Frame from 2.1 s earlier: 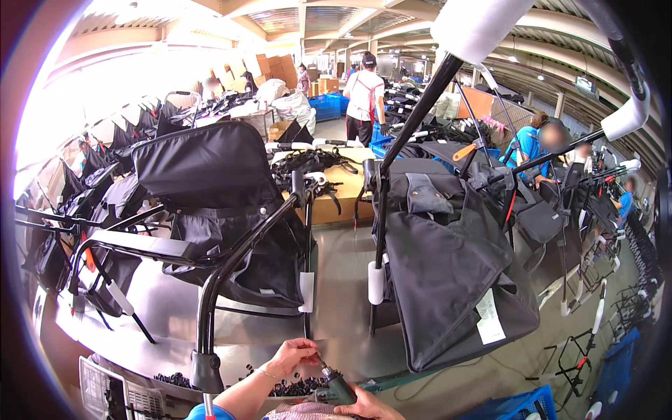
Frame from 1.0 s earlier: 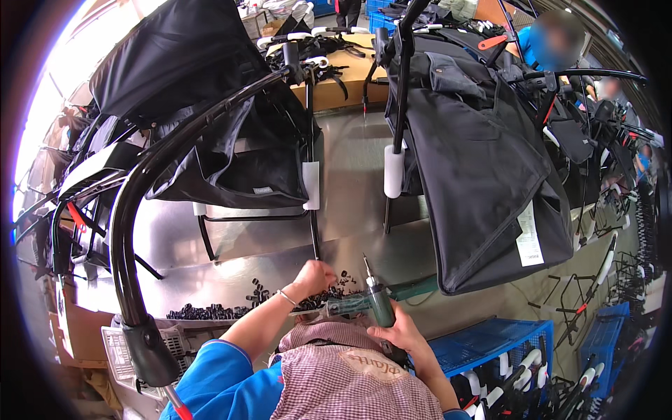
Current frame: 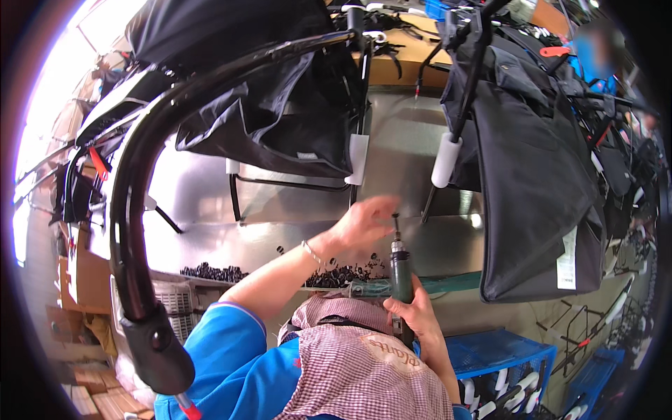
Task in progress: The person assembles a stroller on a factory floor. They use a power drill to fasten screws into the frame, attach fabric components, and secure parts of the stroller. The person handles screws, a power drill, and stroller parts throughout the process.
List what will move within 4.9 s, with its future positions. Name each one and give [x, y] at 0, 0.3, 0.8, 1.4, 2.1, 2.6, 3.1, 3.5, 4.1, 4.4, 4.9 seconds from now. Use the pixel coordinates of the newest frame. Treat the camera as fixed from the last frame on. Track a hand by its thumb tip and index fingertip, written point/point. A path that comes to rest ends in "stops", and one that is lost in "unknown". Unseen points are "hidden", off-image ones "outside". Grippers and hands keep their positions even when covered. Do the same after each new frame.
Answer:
green power drill: [400, 275] [415, 286] [405, 289] [410, 290] [406, 295] [400, 287] [400, 292] [408, 293] [417, 296] [418, 291] [383, 184]
screw with black cap: [396, 216] [412, 224] [398, 231] [404, 234] [395, 237] [386, 228] [390, 234] [398, 235] [405, 240] [409, 234] [365, 116]
left hand: [387, 223]/[392, 199] [365, 110]/[344, 81] [366, 97]/[352, 86] [365, 95]/[347, 77] [353, 90]/[350, 93] [348, 96]/[342, 103] [334, 86]/[324, 92] [348, 87]/[337, 83] [351, 89]/[347, 88] [357, 88]/[353, 87] [337, 93]/[335, 90]
right hand: [384, 304]/[394, 277] [397, 309]/[408, 286] [391, 316]/[401, 290] [394, 318]/[405, 294] [391, 322]/[403, 294] [385, 316]/[396, 287] [383, 319]/[396, 287] [392, 319]/[405, 293] [402, 321]/[413, 297] [403, 315]/[413, 295] [364, 218]/[378, 183]

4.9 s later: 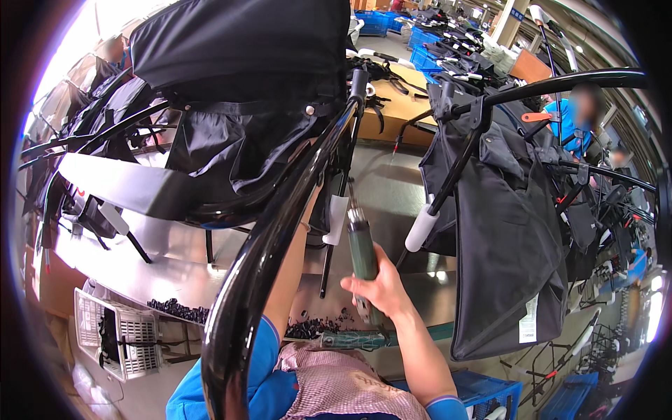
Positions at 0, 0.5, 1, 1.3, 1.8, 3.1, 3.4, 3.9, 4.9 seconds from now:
green power drill: [362, 250] [346, 213] [355, 210] [362, 204] [383, 191] hidden hidden hidden hidden
black stroller: [242, 147] [243, 148] [247, 145] [250, 137] [275, 128] [272, 136] [272, 136] [219, 143] [265, 179]
black stroller: [100, 199] [100, 199] [100, 199] [100, 199] [100, 199] [77, 179] [78, 168] [63, 165] [67, 171]
left hand: [322, 148]/[321, 144] [327, 148]/[325, 142] [333, 146]/[332, 140] [340, 145]/[338, 137] [344, 139]/[342, 137] [132, 165]/[133, 151] [107, 150]/[109, 133] [74, 176]/[76, 162] [166, 150]/[168, 151]
right hand: [343, 283]/[356, 247] [323, 239]/[335, 213] [329, 222]/[342, 213] [336, 214]/[344, 209] [347, 198]/[349, 199] [326, 285]/[334, 263] [202, 269]/[231, 255] [73, 239]/[122, 176] outside

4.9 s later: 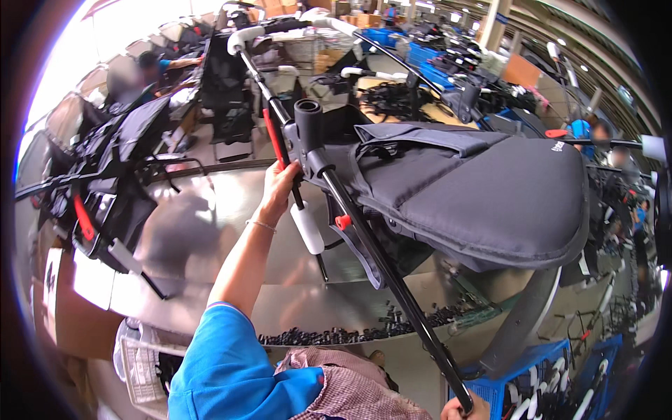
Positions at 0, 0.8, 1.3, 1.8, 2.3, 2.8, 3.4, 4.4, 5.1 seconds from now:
black stroller: [404, 194] [279, 193] [343, 140] [368, 177] [257, 186] [228, 187] [228, 201] [255, 192] [261, 182]
black stroller: [548, 210] [548, 210] [548, 210] [548, 210] [548, 210] [548, 210] [542, 172] [450, 150] [437, 172]
left hand: [298, 162]/[300, 165] [338, 294]/[338, 271] [316, 117]/[301, 61] [265, 121]/[262, 134] [140, 195]/[147, 210] [127, 234]/[127, 223] [121, 250]/[118, 237] [172, 217]/[169, 209] [200, 381]/[197, 376]
right hand: [446, 411]/[446, 414] [346, 283]/[353, 251] [337, 276]/[347, 265] [378, 277]/[388, 270] [358, 240]/[373, 214] [526, 269]/[533, 270] [587, 171]/[587, 166] [431, 147]/[426, 160] [329, 316]/[331, 310]

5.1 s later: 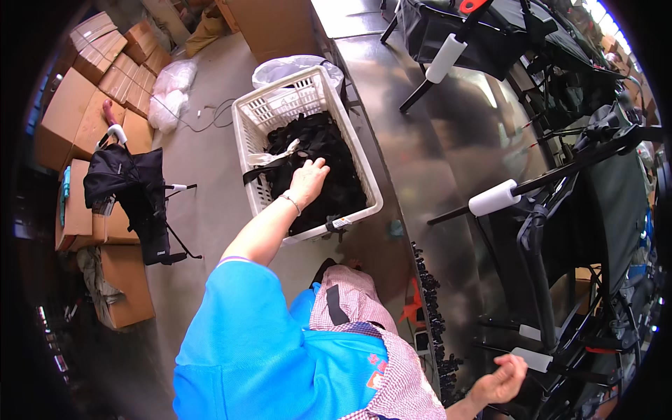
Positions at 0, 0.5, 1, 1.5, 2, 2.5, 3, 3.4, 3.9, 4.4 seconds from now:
black strap with buckle: [321, 168] [322, 149] [317, 131] [424, 213] [350, 119] [413, 214] [469, 276] [465, 291] [490, 318] [481, 332]
left hand: [321, 178]/[325, 173] [318, 154]/[319, 149] [319, 122]/[313, 120] [431, 166]/[415, 186] outside/[301, 42] [384, 216]/[408, 194] [455, 290]/[490, 272] [463, 301]/[480, 290] [499, 312]/[499, 314] [477, 333]/[485, 328]
right hand: [509, 364]/[510, 359] [460, 326]/[461, 325] [453, 330]/[456, 331] [437, 279]/[481, 247] [351, 214]/[374, 175] [460, 208]/[417, 201] [490, 271]/[467, 259] [482, 311]/[461, 293] [475, 339]/[489, 335] [468, 342]/[473, 342]

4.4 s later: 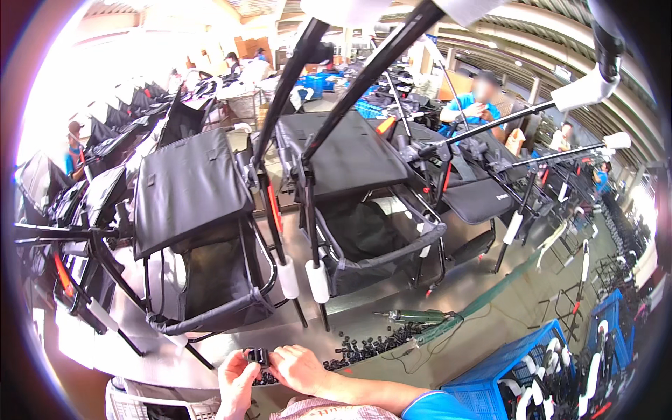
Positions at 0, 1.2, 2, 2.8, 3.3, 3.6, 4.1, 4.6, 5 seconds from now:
black stroller: [200, 236] [200, 236] [200, 236] [200, 236] [223, 229] [217, 229] [199, 223] [167, 221] [165, 216]
black strap with buckle: [258, 358] [271, 367] [323, 354] [257, 338] [299, 318] [319, 311] [275, 269] [187, 181] [147, 220]
left hand: [255, 365]/[253, 356] [285, 383]/[274, 368] [252, 399]/[253, 405] [249, 323]/[239, 320] [169, 171]/[149, 170] [154, 171]/[141, 168] [129, 147]/[123, 152] [116, 170]/[105, 171] [109, 193]/[103, 182]
right hand: [271, 367]/[274, 362] [281, 370]/[278, 372] [364, 325]/[372, 330] [264, 332]/[261, 323] [317, 317]/[317, 312] [328, 311]/[325, 309] [281, 264]/[285, 266] [152, 157]/[157, 159] [118, 206]/[122, 206]

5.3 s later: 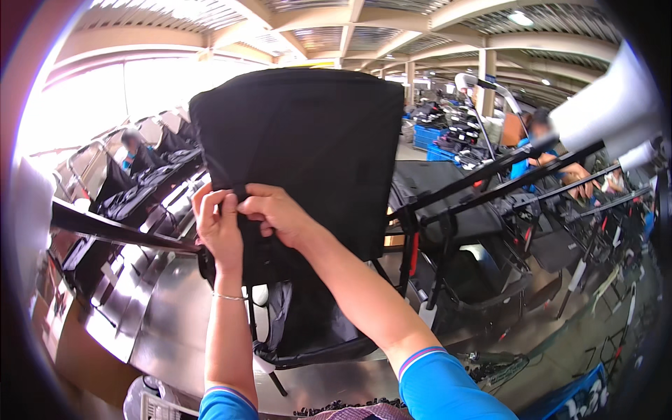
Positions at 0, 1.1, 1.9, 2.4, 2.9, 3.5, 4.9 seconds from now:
black stroller: [310, 247] [309, 265] [304, 269] [213, 287] [135, 292] [139, 287] [139, 287]
black strap with buckle: [250, 226] [275, 215] [271, 224] [271, 224] hidden hidden hidden
black strap with buckle: hidden hidden hidden hidden hidden outside [250, 366]
left hand: [229, 199]/[227, 196] [294, 346]/[283, 342] [320, 367]/[306, 360] [205, 370]/[197, 361] outside outside [222, 358]/[229, 365]
right hand: [242, 206]/[251, 208] [324, 215]/[324, 205] [403, 296]/[407, 281] [286, 315]/[294, 296] [153, 312]/[160, 298] [229, 381]/[220, 371] [279, 369]/[274, 373]

